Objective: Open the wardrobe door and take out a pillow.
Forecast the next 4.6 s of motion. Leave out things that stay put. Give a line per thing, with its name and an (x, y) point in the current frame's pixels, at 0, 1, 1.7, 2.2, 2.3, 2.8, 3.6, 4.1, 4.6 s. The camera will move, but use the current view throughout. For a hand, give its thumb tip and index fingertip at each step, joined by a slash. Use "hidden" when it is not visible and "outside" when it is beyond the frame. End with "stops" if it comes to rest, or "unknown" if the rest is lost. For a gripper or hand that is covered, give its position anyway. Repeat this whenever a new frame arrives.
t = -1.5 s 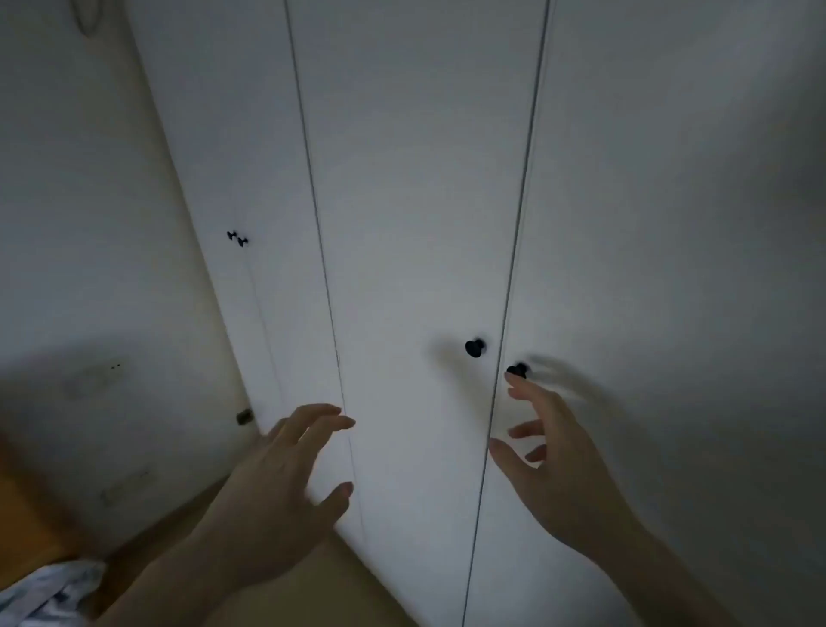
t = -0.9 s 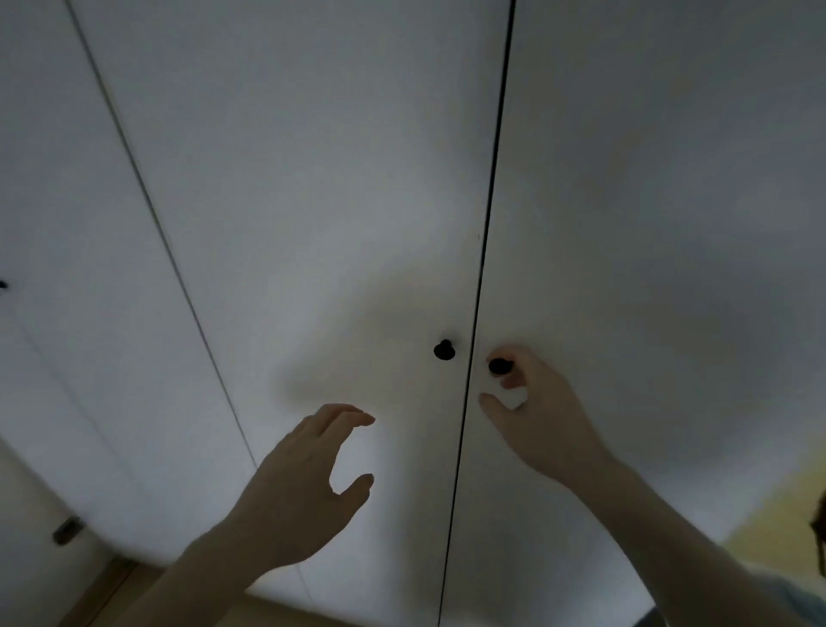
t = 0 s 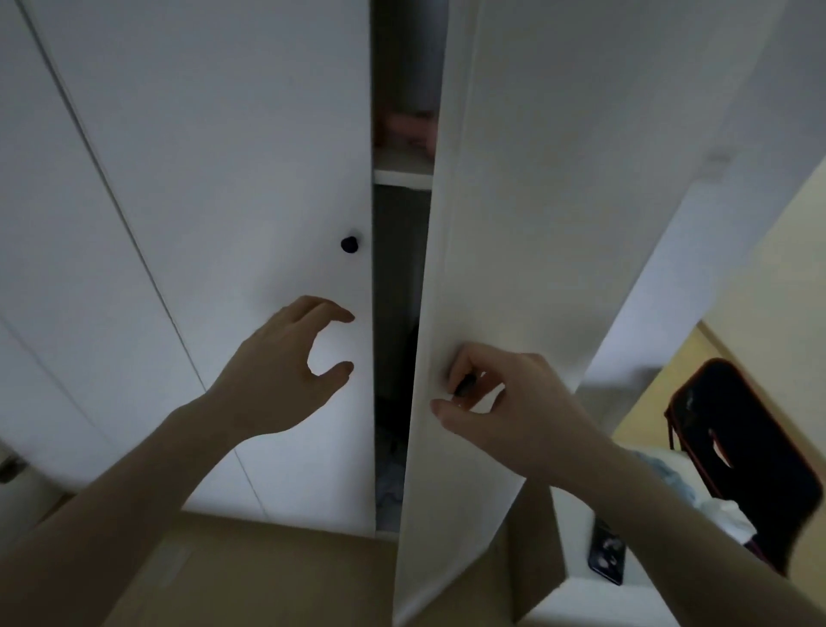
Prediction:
white wardrobe door with black knob: (536, 284) (774, 357) (584, 503) stops
white wardrobe door with black knob: (252, 233) (252, 233) (239, 209) (233, 235) (228, 238) (118, 273) (21, 317) (100, 555) (100, 555)
left hand: (350, 360)/(352, 314) (389, 332)/(386, 276) (362, 279)/(347, 241) (339, 308)/(331, 278) (322, 325)/(312, 295) (171, 375)/(116, 387) (12, 496)/outside (215, 501)/(198, 468) (264, 485)/(259, 477)
right hand: (432, 400)/(455, 390) (773, 486)/outside (409, 380)/(419, 316) (423, 405)/(432, 351) (409, 417)/(417, 362) (353, 461)/(344, 413) (325, 472)/(308, 431) (324, 465)/(317, 431) (334, 458)/(341, 430)

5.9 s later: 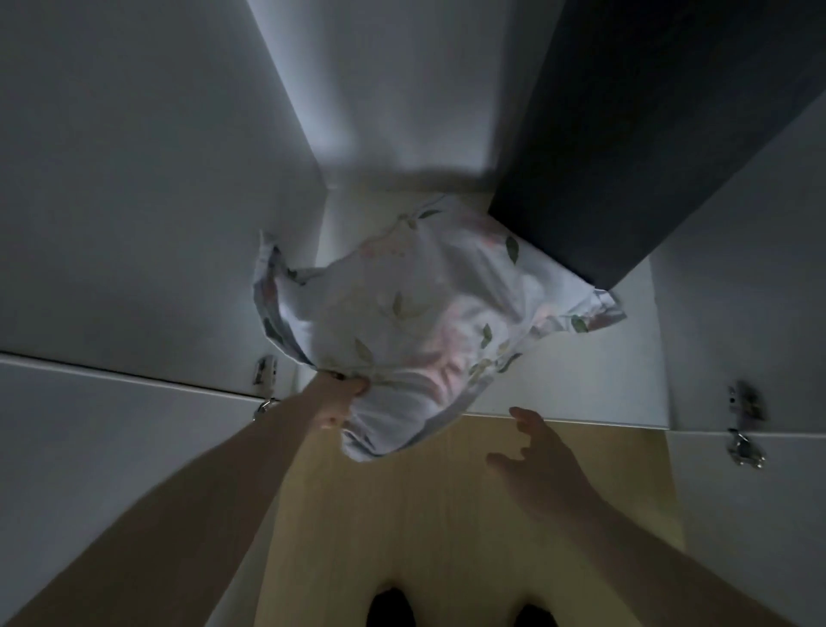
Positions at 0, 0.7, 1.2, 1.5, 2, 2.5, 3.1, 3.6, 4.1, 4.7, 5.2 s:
white floral pillow: (419, 317) (450, 613) hidden hidden hidden hidden hidden hidden hidden hidden hidden
left hand: (368, 383)/(352, 389) (522, 541)/outside unknown
right hand: (487, 452)/(507, 403) outside/(633, 554) unknown

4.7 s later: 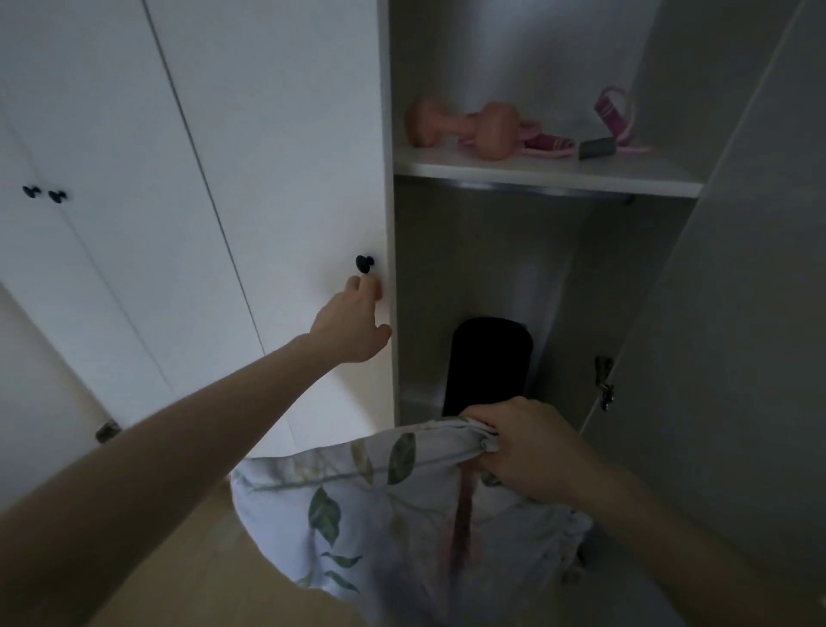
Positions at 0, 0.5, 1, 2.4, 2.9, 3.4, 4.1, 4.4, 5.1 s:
white wardrobe door with black knob: (742, 349) (742, 349) (742, 349) (742, 349) outside (600, 208) (507, 204) (502, 180) (501, 202)
white wardrobe door with black knob: (303, 226) (312, 216) (315, 201) (324, 203) stops
white floral pillow: (413, 524) (427, 488) (425, 483) (465, 436) (384, 435) (300, 441) (246, 432) (274, 419) (325, 445)
left hand: (392, 326)/(378, 291) (393, 308)/(395, 278) (396, 299)/(402, 266) (501, 368)/(520, 340) (398, 364)/(415, 359) (312, 365)/(320, 361) (223, 363)/(221, 367) (256, 360)/(245, 364) (295, 399)/(300, 389)
right hand: (469, 451)/(476, 439) (478, 424)/(487, 412) (481, 424)/(491, 413) outside outside (543, 265)/(532, 182) (415, 202)/(416, 133) (405, 209)/(412, 146) (413, 216)/(411, 153)

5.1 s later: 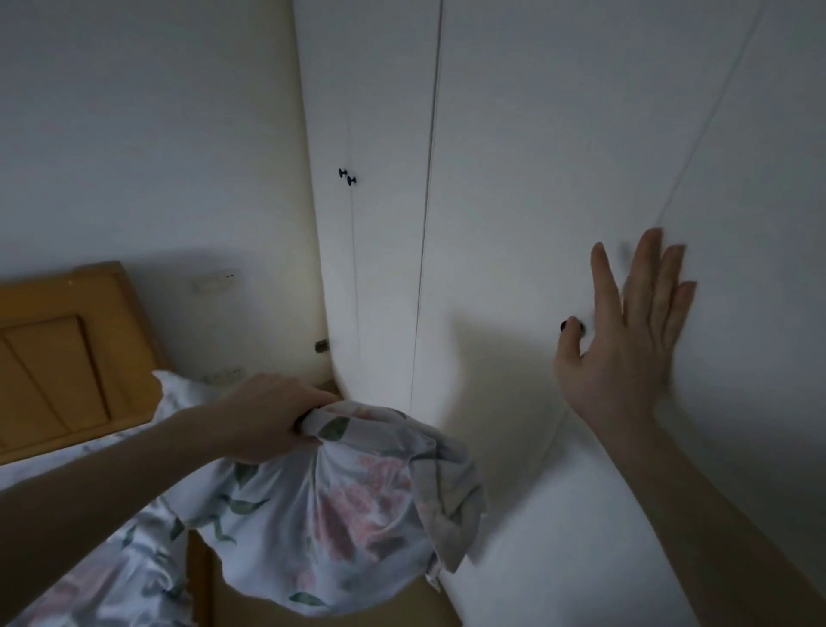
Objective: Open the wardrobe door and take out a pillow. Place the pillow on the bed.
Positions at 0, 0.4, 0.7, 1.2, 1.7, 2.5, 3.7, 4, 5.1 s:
white wardrobe door with black knob: (729, 375) (712, 423) (712, 468) hidden hidden hidden hidden hidden hidden
white floral pillow: (329, 498) (241, 592) outside outside hidden hidden hidden hidden hidden
left hand: (339, 434)/(348, 429) (234, 492)/(238, 496) (124, 592)/(132, 587) outside unknown
right hand: (584, 321)/(615, 244) (575, 324)/(613, 244) (408, 384)/(412, 312) outside outside unknown

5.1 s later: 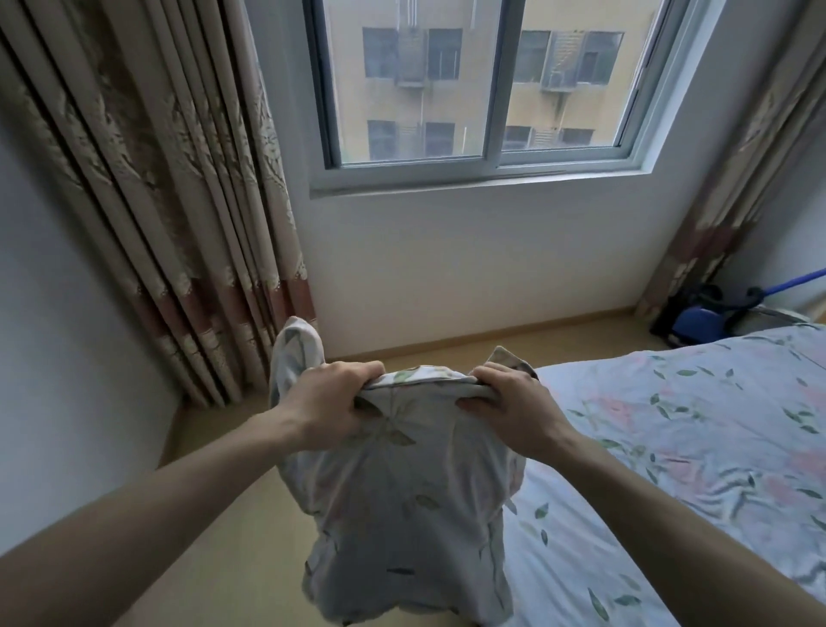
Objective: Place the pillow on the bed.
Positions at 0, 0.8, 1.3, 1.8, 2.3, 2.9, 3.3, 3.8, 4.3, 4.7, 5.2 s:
white floral pillow: (407, 485) (417, 214) (413, 176) (437, 148) (511, 150) (594, 148) (640, 157) (735, 166) (813, 184) outside outside
left hand: (380, 409)/(371, 392) (410, 244)/(405, 232) (416, 211)/(415, 203) (454, 186)/(456, 180) (524, 191)/(524, 179) (608, 183)/(613, 175) (663, 186)/(673, 184) (750, 202)/(756, 196) outside outside outside
right hand: (461, 396)/(473, 396) (455, 245)/(457, 245) (455, 214)/(456, 213) (486, 197)/(485, 195) (547, 197)/(549, 200) (629, 188)/(630, 191) (680, 191)/(679, 187) (774, 206)/(776, 201) outside outside outside

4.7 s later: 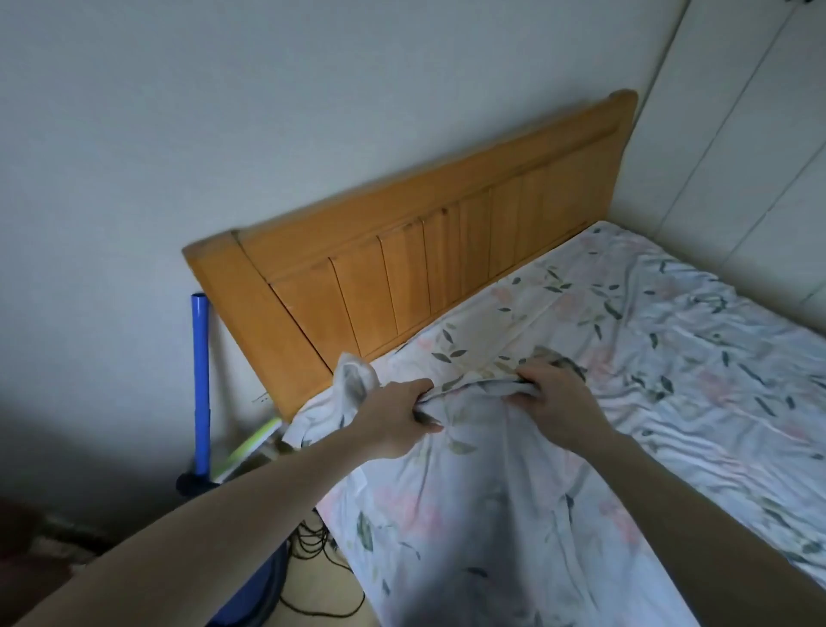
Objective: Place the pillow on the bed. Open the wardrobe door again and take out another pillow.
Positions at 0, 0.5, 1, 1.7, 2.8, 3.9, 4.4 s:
white floral pillow: (452, 472) (399, 407) (387, 434) (408, 404) (444, 405) (459, 410) (459, 410)
left hand: (435, 423)/(421, 414) (363, 393)/(352, 393) (330, 427)/(307, 401) (345, 414)/(337, 410) (414, 461)/(405, 415) outside/(397, 624) outside
right hand: (509, 392)/(518, 398) (448, 412)/(469, 392) (443, 483)/(460, 492) (485, 398)/(486, 398) (436, 423)/(451, 409) outside/(471, 586) outside

